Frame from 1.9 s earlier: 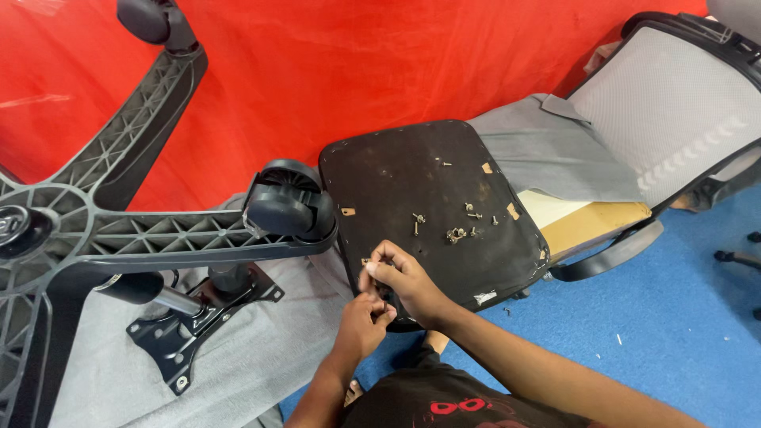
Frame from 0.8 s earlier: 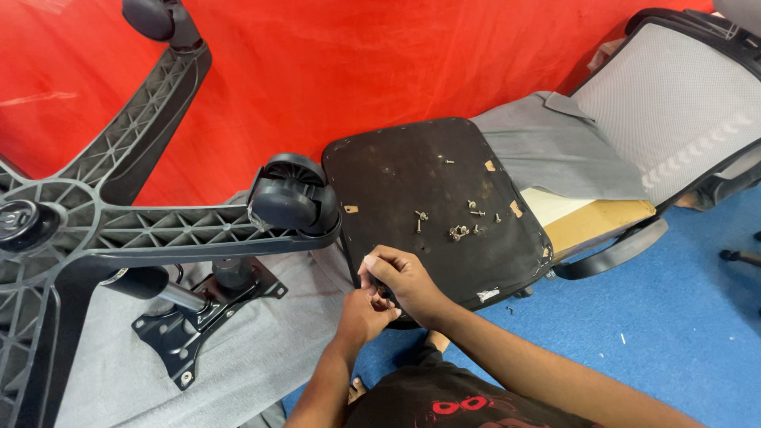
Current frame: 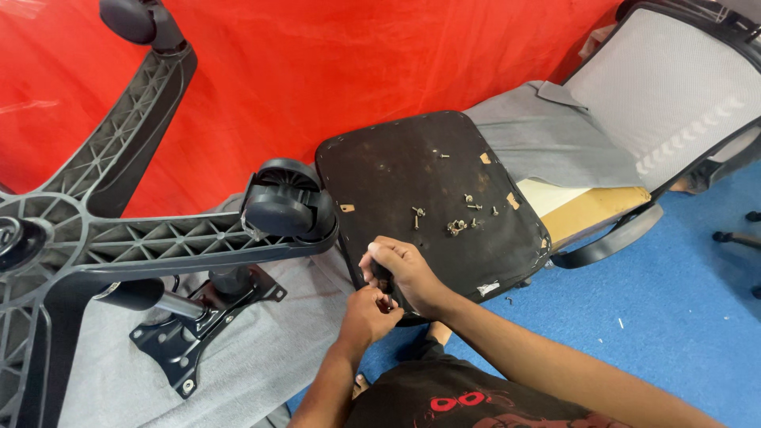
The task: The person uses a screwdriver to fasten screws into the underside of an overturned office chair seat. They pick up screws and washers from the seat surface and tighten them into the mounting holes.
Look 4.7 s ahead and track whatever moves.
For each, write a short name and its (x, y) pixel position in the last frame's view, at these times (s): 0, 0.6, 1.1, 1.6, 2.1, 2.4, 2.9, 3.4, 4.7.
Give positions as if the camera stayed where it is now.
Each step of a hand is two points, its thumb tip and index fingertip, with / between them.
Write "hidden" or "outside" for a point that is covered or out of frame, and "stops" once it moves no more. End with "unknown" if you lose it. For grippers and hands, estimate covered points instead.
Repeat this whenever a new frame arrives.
black-handled screwdriver: (382, 273) (390, 272) (385, 280) (395, 269) (404, 285) (397, 282) (398, 289) (413, 275) (409, 276)
left hand: (399, 309)/(390, 309) (396, 308)/(387, 308) (397, 301)/(394, 295) (401, 318)/(394, 315) (405, 322)/(395, 309) (401, 318)/(398, 313) (405, 315)/(397, 290) (404, 313)/(397, 313) (400, 310)/(392, 293)
right hand: (372, 247)/(367, 267) (384, 245)/(380, 266) (389, 269)/(378, 256) (395, 271)/(377, 258) (393, 274)/(372, 304) (383, 261)/(376, 283) (381, 263)/(379, 291) (400, 239)/(390, 267) (404, 241)/(382, 264)

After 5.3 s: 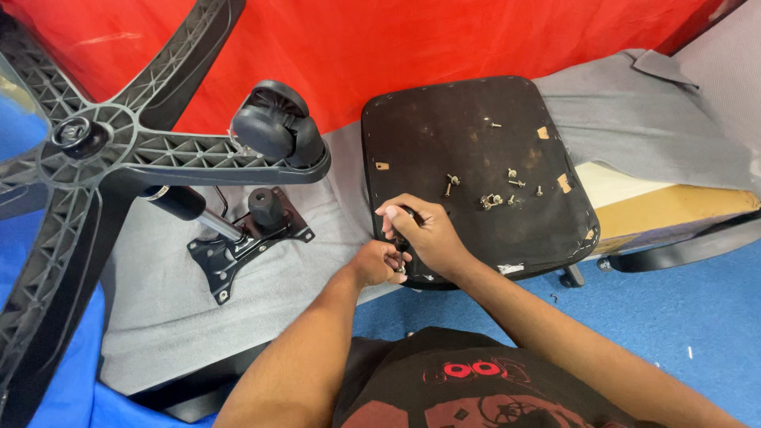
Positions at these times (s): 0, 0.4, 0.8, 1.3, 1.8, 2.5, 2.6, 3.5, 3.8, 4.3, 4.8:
black-handled screwdriver: (402, 233) (400, 234) (402, 234) (406, 227) (403, 229) (408, 225) (409, 218) (403, 221) (406, 215) (402, 219) (399, 226)
left hand: (403, 281)/(409, 263) (407, 271)/(407, 262) (412, 272)/(412, 263) (416, 276)/(413, 262) (415, 271)/(413, 259) (412, 270)/(414, 256) (412, 273)/(414, 256) (412, 258)/(414, 251) (412, 261)/(414, 255) (419, 273)/(416, 256) (418, 273)/(416, 253)
right hand: (390, 211)/(379, 217) (389, 211)/(377, 218) (390, 208)/(377, 215) (393, 198)/(384, 215) (397, 201)/(382, 217) (404, 190)/(395, 213) (416, 186)/(399, 212) (386, 210)/(390, 213) (414, 185)/(391, 205) (387, 208)/(390, 214) (395, 197)/(385, 217)

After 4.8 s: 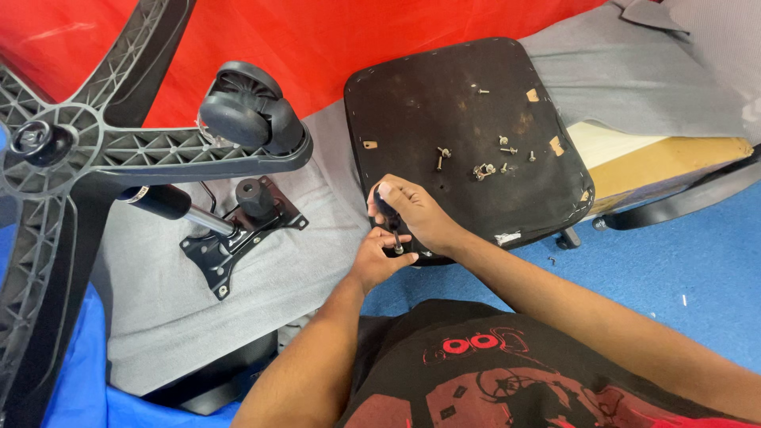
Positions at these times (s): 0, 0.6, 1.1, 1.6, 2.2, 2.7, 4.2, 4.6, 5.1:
black-handled screwdriver: (390, 214) (386, 221) (389, 217) (400, 198) (392, 212) (395, 206) (388, 217) stops
left hand: (416, 259)/(412, 239) (399, 266)/(412, 239) (402, 267)/(413, 241) (407, 264)/(413, 241) (408, 263)/(414, 240) (408, 260)/(412, 241) (411, 249)/(412, 243) (410, 254)/(414, 242) (412, 263)/(413, 238)
right hand: (383, 184)/(375, 206) (371, 197)/(364, 207) (377, 189)/(375, 197) (411, 158)/(384, 179) (381, 188)/(385, 197) (393, 174)/(378, 195) (369, 207)/(367, 213) (392, 177)/(378, 204) (387, 186)/(375, 199)

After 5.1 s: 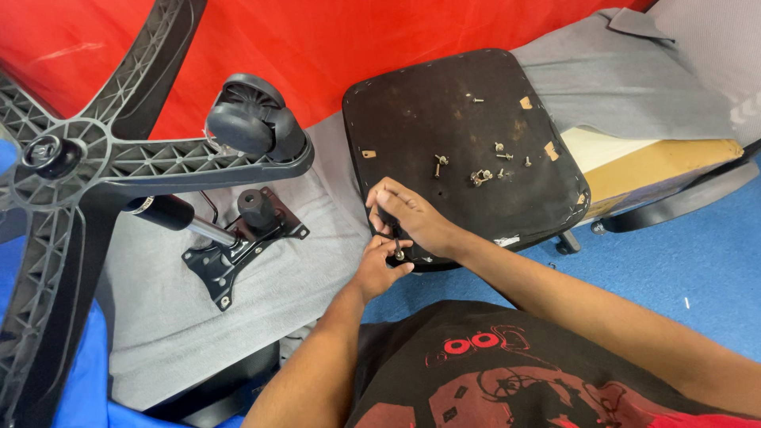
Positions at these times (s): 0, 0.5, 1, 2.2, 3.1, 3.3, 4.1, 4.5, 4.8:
black-handled screwdriver: (389, 220) (382, 229) (387, 226) (389, 215) (388, 219) (387, 227) (387, 224) (401, 210) (392, 220)
left hand: (411, 270)/(412, 245) (411, 271)/(406, 248) (411, 272)/(411, 244) (410, 271)/(401, 249) (410, 270)/(402, 244) (409, 270)/(400, 243) (410, 269)/(403, 239) (383, 257)/(378, 228) (392, 265)/(387, 236)
right hand: (384, 193)/(372, 207) (371, 209)/(369, 226) (370, 205)/(363, 208) (383, 184)/(383, 199) (380, 193)/(373, 212) (374, 205)/(378, 213) (376, 203)/(377, 216) (404, 175)/(387, 199) (390, 188)/(380, 212)

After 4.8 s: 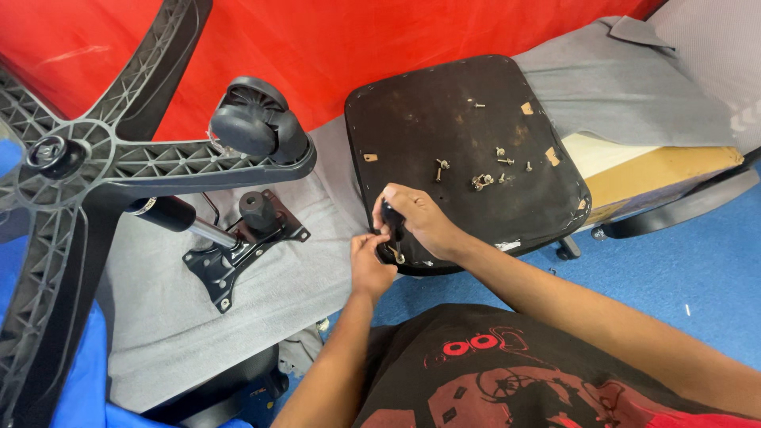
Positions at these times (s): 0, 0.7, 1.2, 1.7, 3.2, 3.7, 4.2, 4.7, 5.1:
right hand: (391, 189)/(381, 214) (392, 191)/(377, 215) (380, 211)/(381, 222) (406, 180)/(379, 211) (382, 208)/(386, 212) (391, 193)/(379, 211) (394, 190)/(374, 212) (372, 220)/(376, 223) (391, 189)/(378, 211)

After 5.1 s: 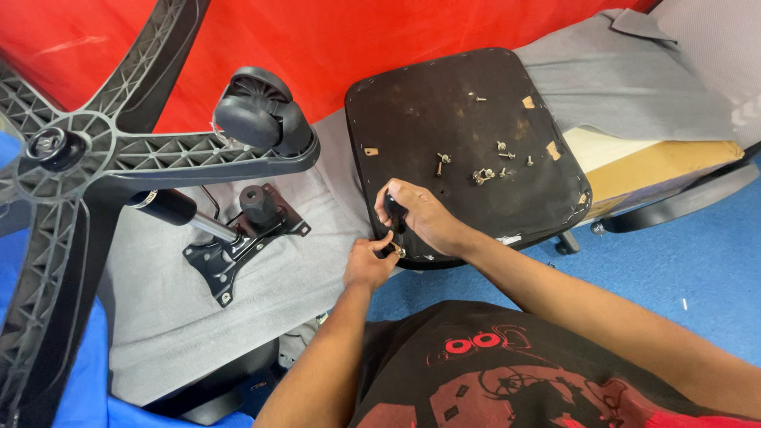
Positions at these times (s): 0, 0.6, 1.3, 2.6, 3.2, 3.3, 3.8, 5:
black-handled screwdriver: (395, 213) (403, 207) (397, 211) (387, 220) (385, 222) (382, 225) (392, 219) (399, 214)
right hand: (392, 186)/(379, 208) (409, 175)/(388, 197) (405, 176)/(382, 206) (378, 209)/(380, 212) (375, 220)/(378, 222) (370, 224)/(373, 223) (384, 202)/(385, 210) (403, 185)/(379, 210)

